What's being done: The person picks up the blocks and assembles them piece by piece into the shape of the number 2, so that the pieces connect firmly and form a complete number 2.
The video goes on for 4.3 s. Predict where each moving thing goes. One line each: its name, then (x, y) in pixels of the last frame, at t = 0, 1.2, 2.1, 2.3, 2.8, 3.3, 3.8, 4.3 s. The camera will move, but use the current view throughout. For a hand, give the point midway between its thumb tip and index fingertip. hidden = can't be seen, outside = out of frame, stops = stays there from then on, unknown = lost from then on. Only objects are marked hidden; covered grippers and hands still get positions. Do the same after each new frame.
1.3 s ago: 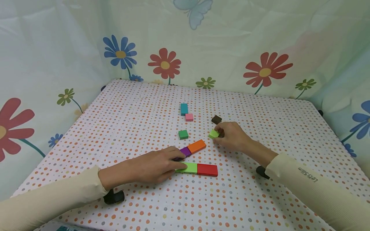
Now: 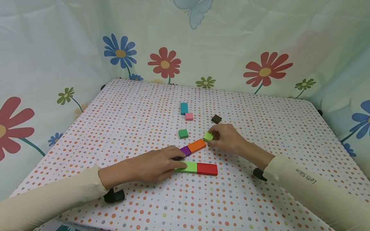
right hand: (217, 139) (215, 140) (215, 134) (214, 131) (221, 119) (227, 117) stops

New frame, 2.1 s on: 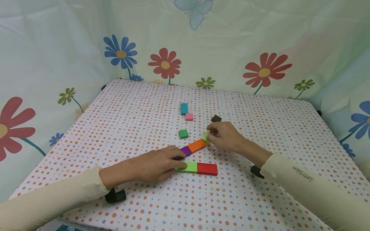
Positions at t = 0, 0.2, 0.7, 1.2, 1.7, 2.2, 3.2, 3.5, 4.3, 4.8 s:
dark brown square block: (216, 119) (216, 119) (216, 119) (216, 119) (216, 119) (216, 119) (209, 127) (209, 128) stops
right hand: (215, 134) (214, 132) (221, 120) (226, 118) (227, 120) (226, 120) (219, 128) (219, 129) stops

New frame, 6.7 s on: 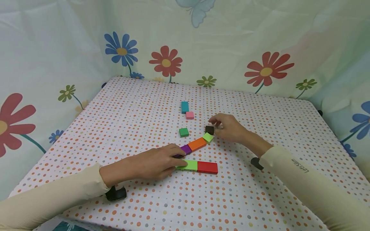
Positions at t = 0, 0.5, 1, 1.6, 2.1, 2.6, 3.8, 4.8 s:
green square block: (184, 132) (184, 132) (184, 132) (184, 132) (184, 132) (186, 132) (208, 116) (210, 118)
right hand: (221, 126) (210, 125) (197, 131) (192, 134) (193, 134) (196, 133) (218, 117) (220, 119)

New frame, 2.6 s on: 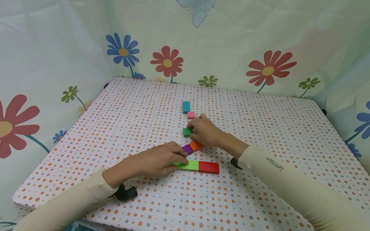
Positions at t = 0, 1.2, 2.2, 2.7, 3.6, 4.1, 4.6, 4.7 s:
green square block: (187, 132) (210, 116) (211, 118) (210, 121) stops
right hand: (197, 133) (219, 117) (222, 119) stops

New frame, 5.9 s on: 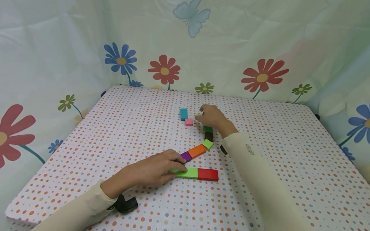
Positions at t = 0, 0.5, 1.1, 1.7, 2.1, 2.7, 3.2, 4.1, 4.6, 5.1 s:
teal rectangular block: (184, 114) (184, 114) (184, 114) (182, 112) (183, 110) (188, 100) (189, 95) (193, 102) (194, 118) (193, 126)
right hand: (206, 113) (197, 115) (193, 114) (192, 115) (194, 113) (197, 104) (198, 101) (204, 106) (206, 120) (203, 127)

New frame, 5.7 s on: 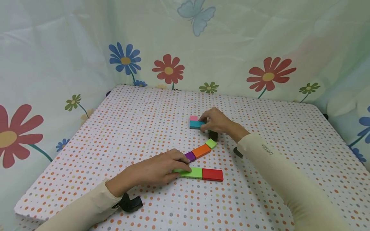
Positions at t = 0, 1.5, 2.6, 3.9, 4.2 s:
right hand: (208, 126) (211, 127) (212, 155) (214, 166) unknown

